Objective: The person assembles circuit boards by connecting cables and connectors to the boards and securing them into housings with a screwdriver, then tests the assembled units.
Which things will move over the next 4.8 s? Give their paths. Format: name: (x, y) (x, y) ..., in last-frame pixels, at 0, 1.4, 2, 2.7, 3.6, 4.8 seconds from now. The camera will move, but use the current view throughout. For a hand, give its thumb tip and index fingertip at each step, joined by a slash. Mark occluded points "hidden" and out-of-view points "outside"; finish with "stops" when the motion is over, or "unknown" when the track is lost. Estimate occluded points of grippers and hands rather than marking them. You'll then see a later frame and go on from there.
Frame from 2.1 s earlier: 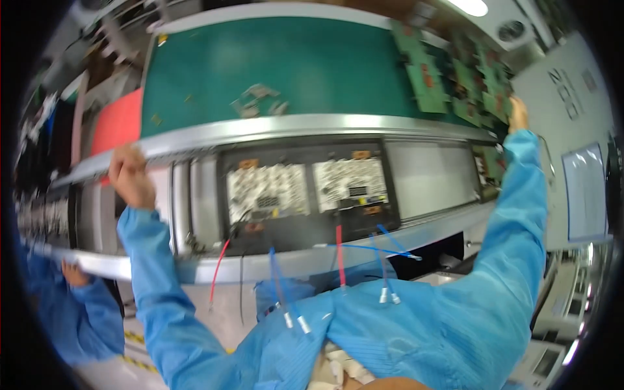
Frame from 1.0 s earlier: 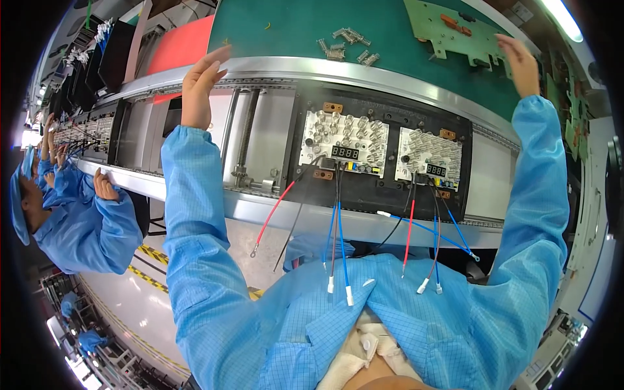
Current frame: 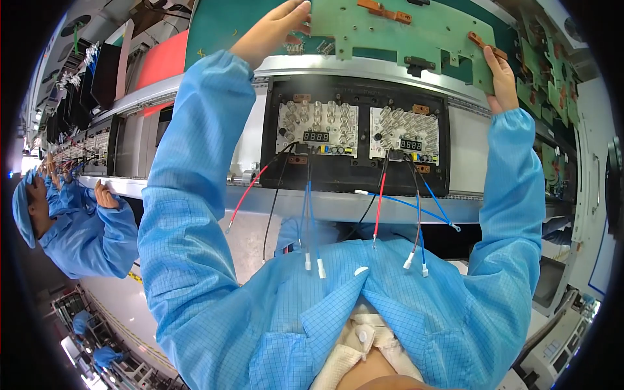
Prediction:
green cover plate with orange clamps: (402, 34) (373, 94) (374, 97) (373, 101) (374, 104) (376, 105)
left hand: (305, 9)/(305, 3) (291, 77)/(293, 85) (295, 83)/(295, 84) (298, 84)/(297, 85) (301, 85)/(299, 84) (312, 90)/(297, 62)
right hand: (488, 47)/(481, 47) (454, 92)/(445, 86) (452, 96)/(446, 90) (452, 102)/(446, 95) (452, 107)/(458, 86) (450, 94)/(444, 72)

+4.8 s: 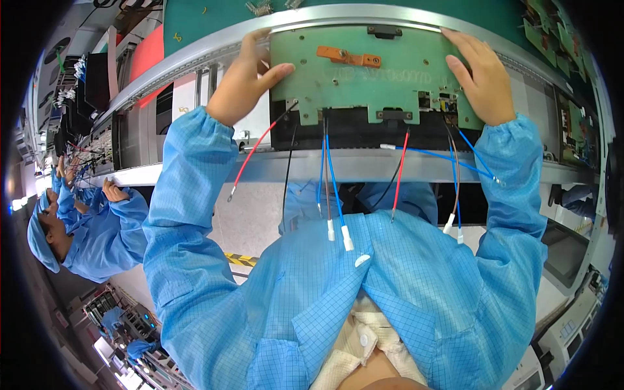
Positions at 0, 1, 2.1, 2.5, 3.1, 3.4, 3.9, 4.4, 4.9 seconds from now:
green cover plate with orange clamps: (372, 76) (379, 89) (444, 115) (448, 108) (480, 121) (421, 111) (417, 110) (415, 96) (420, 99)
left hand: (293, 67)/(274, 39) (311, 64)/(318, 31) (379, 56)/(405, 67) (386, 76)/(399, 67) (416, 85)/(433, 73) (357, 73)/(361, 64) (345, 67)/(358, 60) (391, 49)/(391, 40) (390, 47)/(398, 24)
right hand: (456, 59)/(447, 33) (452, 71)/(442, 38) unknown

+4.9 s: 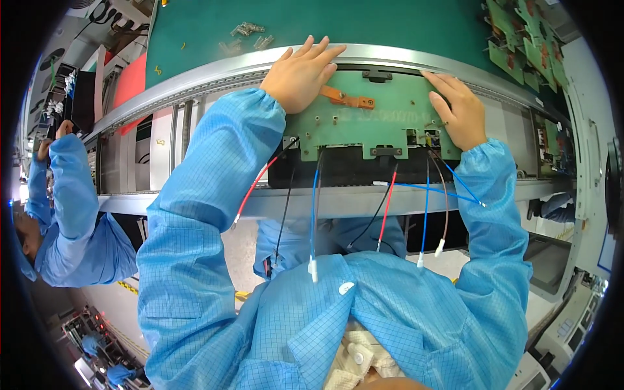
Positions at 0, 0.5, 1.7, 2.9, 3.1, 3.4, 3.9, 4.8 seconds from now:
bundle of red, blue and black wires: (421, 192) (421, 192) (421, 192) (449, 166) (449, 137) (463, 127) (459, 134) (472, 170)
black carrier tray with circuit boards: (363, 161) (363, 161) (372, 161) (390, 173) stops
left hand: (333, 66)/(341, 45) (336, 55)/(338, 30) (366, 289)/(381, 279) (440, 169)/(446, 162) (446, 140)/(449, 136) (452, 138)/(451, 132) (452, 204)/(473, 164) (471, 184)/(471, 149)
right hand: (436, 95)/(428, 73) (411, 68)/(398, 49) (468, 117)/(452, 104) (441, 161)/(441, 153) (439, 145)/(439, 141) (440, 140)/(438, 131) (439, 139)/(436, 133) (435, 177)/(425, 171)

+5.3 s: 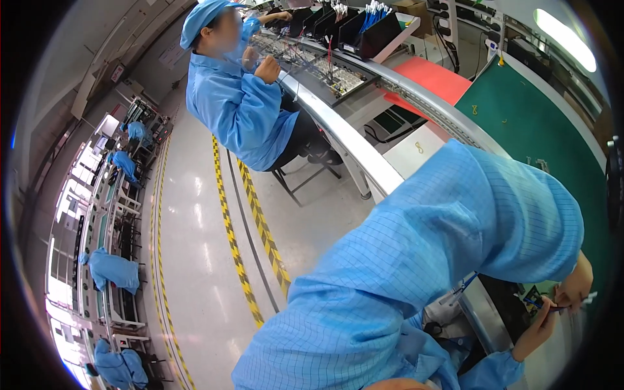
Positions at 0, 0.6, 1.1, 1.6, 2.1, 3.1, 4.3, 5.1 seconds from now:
bundle of red, blue and black wires: (558, 308) (553, 319) (559, 299) (559, 287) (558, 275) (552, 284) (555, 302) (551, 292)
left hand: (565, 315)/(568, 311) (563, 317)/(559, 311) (551, 289)/(548, 277) (531, 240)/(527, 220) (562, 272)/(563, 256) (556, 274)/(558, 283) (567, 287)/(568, 285) (591, 246)/(598, 245)
right hand: (546, 305)/(543, 300) (546, 321)/(547, 315) (553, 308)/(557, 306) (557, 333)/(558, 333) (555, 279)/(551, 289) (551, 286)/(550, 295) (581, 300)/(572, 306) (580, 265)/(581, 259)

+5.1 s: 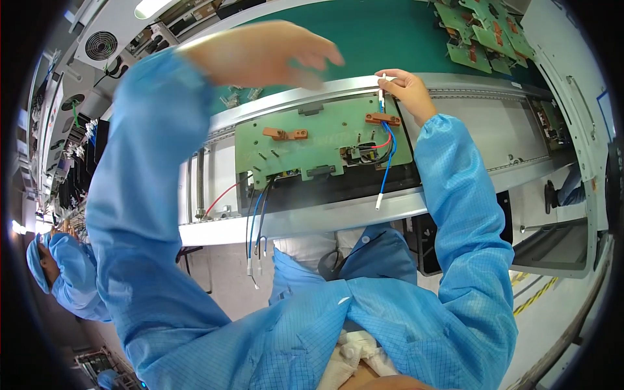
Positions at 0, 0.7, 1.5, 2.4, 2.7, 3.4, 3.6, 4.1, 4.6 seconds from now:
bundle of red, blue and black wires: (387, 132) (379, 134) (354, 140) (362, 143) stops
bundle of red, blue and black wires: (253, 219) (253, 219) (253, 219) (253, 219) (253, 219) (258, 188) (267, 149) (275, 141) (274, 148)
left hand: (313, 86)/(335, 63) (183, 222)/(186, 216) (184, 128)/(191, 122) (205, 136)/(213, 130) (228, 179)/(233, 157) (239, 174)/(242, 163) (242, 161)/(244, 154) (258, 168)/(259, 160) (261, 173)/(252, 171)
right hand: (379, 82)/(376, 76) (408, 139)/(401, 153) (373, 158)/(357, 165) (409, 199)/(417, 180) (325, 227)/(301, 202) (253, 195)/(246, 179) (254, 160)/(257, 154) (253, 152)/(255, 147) (252, 147)/(257, 147)

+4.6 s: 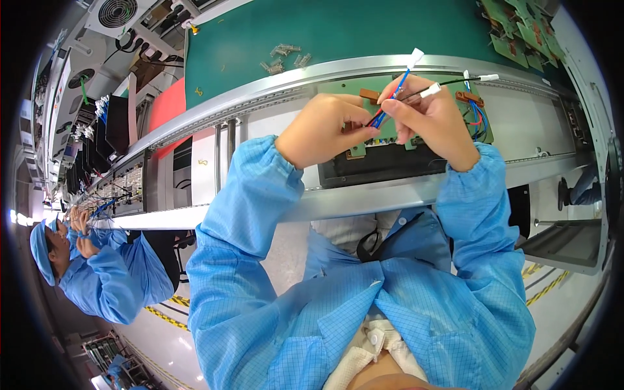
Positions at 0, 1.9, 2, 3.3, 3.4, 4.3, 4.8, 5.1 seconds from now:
bundle of red, blue and black wires: (385, 109) (406, 103) (407, 102) (418, 100) (415, 108) (423, 101) (420, 98) (425, 101)
left hand: (377, 135)/(360, 133) (399, 140)/(405, 122) (398, 140)/(407, 119) (423, 161)/(428, 128) unknown
right hand: (385, 100)/(384, 102) (402, 93)/(408, 90) (403, 92)/(409, 89) (421, 66)/(412, 49) (415, 82)/(405, 74) (420, 104)/(408, 87) (423, 104)/(421, 84) (431, 93)/(423, 85)

